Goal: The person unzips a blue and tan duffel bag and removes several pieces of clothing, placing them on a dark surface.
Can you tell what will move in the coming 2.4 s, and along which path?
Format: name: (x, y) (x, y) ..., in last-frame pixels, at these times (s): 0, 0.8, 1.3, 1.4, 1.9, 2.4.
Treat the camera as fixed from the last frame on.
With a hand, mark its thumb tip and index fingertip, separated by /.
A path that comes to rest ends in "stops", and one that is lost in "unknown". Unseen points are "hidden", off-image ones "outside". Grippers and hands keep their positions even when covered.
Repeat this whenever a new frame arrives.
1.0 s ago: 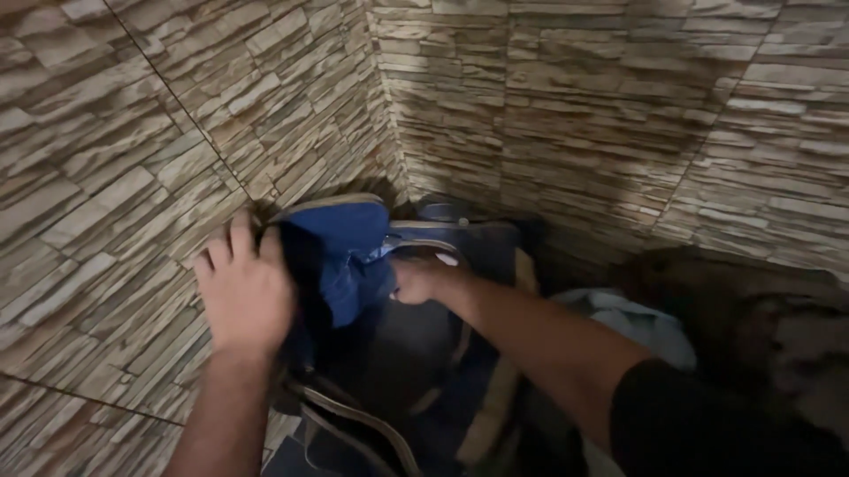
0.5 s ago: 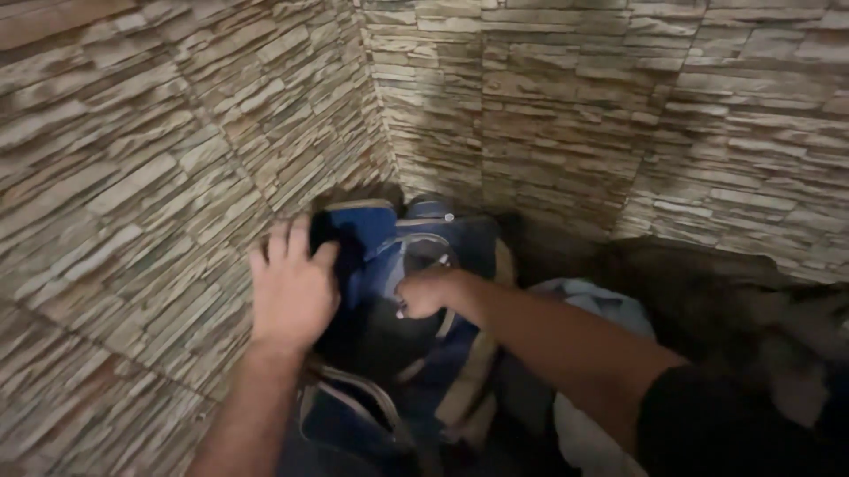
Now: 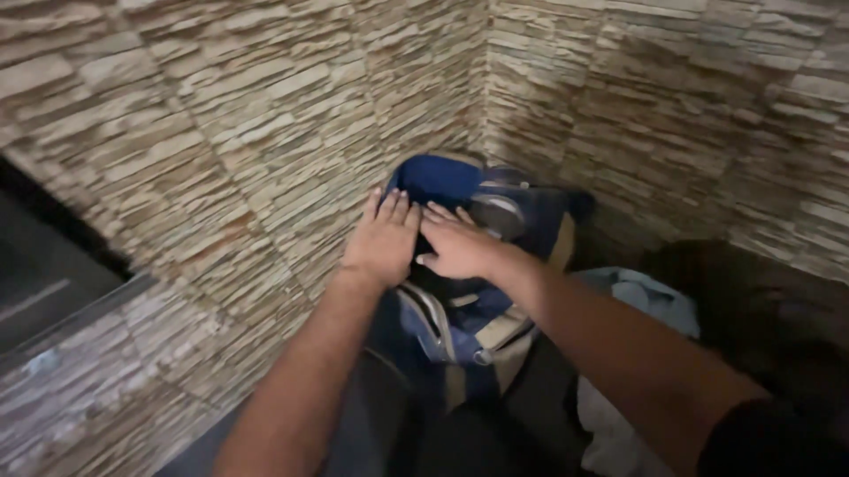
left hand: (412, 255)/(413, 202) (469, 291)/(462, 287) (550, 324)/(526, 305) (582, 314)/(550, 303) (643, 345)/(632, 316) (625, 305)/(622, 305)
right hand: (419, 260)/(415, 215) (469, 318)/(466, 294) (560, 326)/(556, 309) (595, 332)/(596, 318) (711, 380)/(716, 365) (680, 375)/(689, 368)

